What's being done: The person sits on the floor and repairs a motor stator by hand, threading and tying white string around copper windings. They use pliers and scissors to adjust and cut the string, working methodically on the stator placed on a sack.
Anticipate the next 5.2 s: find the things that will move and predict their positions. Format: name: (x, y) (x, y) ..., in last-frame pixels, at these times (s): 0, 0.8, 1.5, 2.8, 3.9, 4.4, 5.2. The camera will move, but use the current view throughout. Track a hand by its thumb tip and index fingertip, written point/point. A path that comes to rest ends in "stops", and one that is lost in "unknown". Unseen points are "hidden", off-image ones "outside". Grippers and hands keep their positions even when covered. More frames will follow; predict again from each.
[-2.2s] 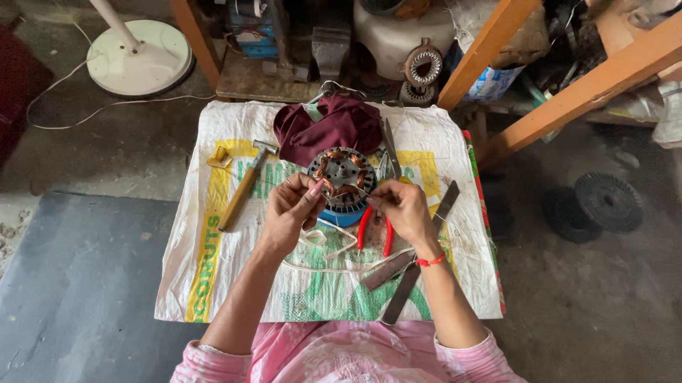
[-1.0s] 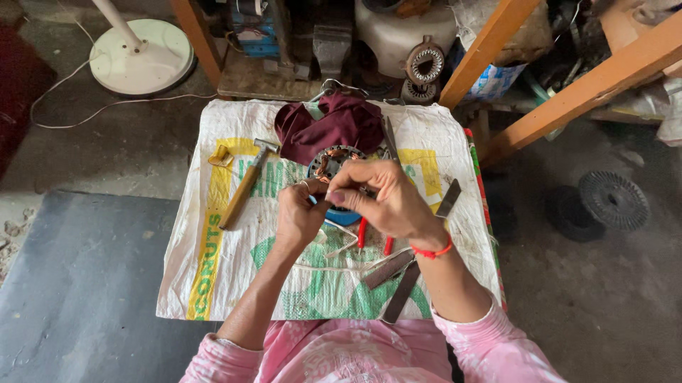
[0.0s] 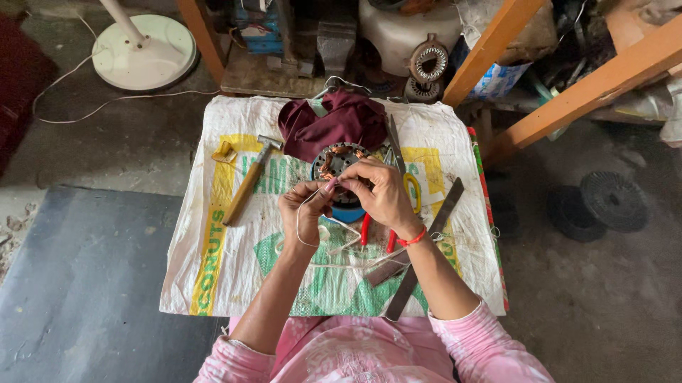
thin white string: (303, 207) (337, 185) (330, 192) (338, 191) stops
right hand: (342, 180)/(342, 176) (341, 175)/(345, 173) (321, 209)/(323, 206) (352, 185)/(350, 165) (348, 183)/(351, 167) (352, 182)/(352, 170) (344, 183)/(347, 181)

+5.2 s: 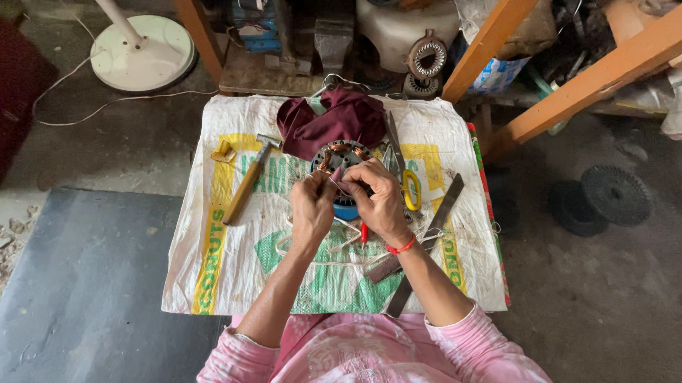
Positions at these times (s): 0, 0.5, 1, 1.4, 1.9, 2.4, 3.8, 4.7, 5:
thin white string: (335, 185) (341, 189) (333, 192) (332, 190) (335, 186) (339, 188) (350, 194) stops
left hand: (331, 179)/(331, 195) (317, 193)/(318, 203) (317, 180)/(324, 190) (335, 188)/(332, 198) (337, 190)/(334, 197) (349, 218)/(352, 212) (322, 197)/(316, 179) (343, 174)/(335, 173) (345, 174)/(341, 172)
right hand: (342, 181)/(345, 179) (362, 166)/(371, 170) (338, 167)/(344, 166) (344, 169)/(344, 165) (341, 166)/(346, 164) (330, 170)/(333, 167) (330, 166)/(335, 163) (350, 163)/(361, 162) (340, 211)/(360, 209)

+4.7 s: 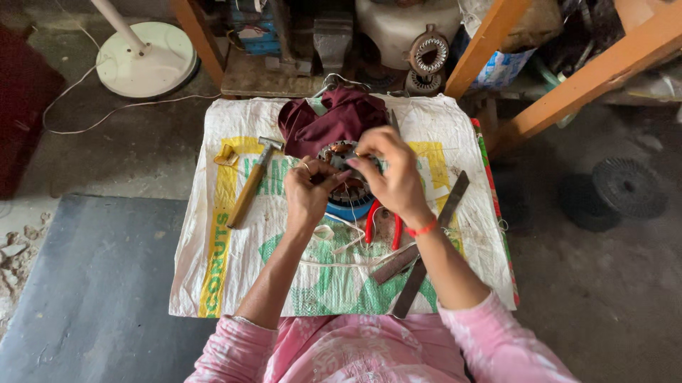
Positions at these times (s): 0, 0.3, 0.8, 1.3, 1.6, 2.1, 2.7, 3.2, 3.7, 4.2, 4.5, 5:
thin white string: (350, 197) (353, 198) (348, 195) (350, 195) (355, 184) (352, 178) (355, 182) (362, 172) (351, 162) (336, 166) (330, 196) (350, 201)
left hand: (344, 175)/(336, 174) (345, 175)/(341, 173) (346, 172)/(342, 172) (351, 174)/(346, 171) (348, 167)/(346, 171) (348, 173)/(348, 170) (354, 175)/(348, 176) (344, 184)/(349, 181) (350, 188)/(348, 181) (348, 180)/(342, 174) stops
right hand: (350, 164)/(361, 162) (342, 213)/(361, 210) (352, 208)/(361, 209) (352, 211)/(354, 211) (362, 189)/(355, 195) (354, 181)/(351, 195) (358, 188)/(355, 201) (368, 162)/(366, 175) (358, 145)/(357, 157) (340, 156)/(341, 167) (298, 252)/(304, 239) (363, 174)/(370, 159)

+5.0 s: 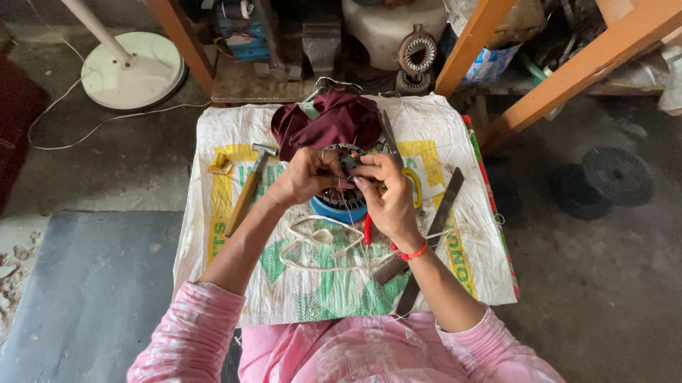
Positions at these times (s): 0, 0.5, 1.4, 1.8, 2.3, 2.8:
thin white string: (347, 204) (350, 197) (343, 189) stops
right hand: (359, 177)/(366, 161) (357, 177)/(364, 162) (348, 188)/(364, 170) (345, 192)/(363, 169) (347, 186)/(363, 158) (346, 183)/(364, 157)

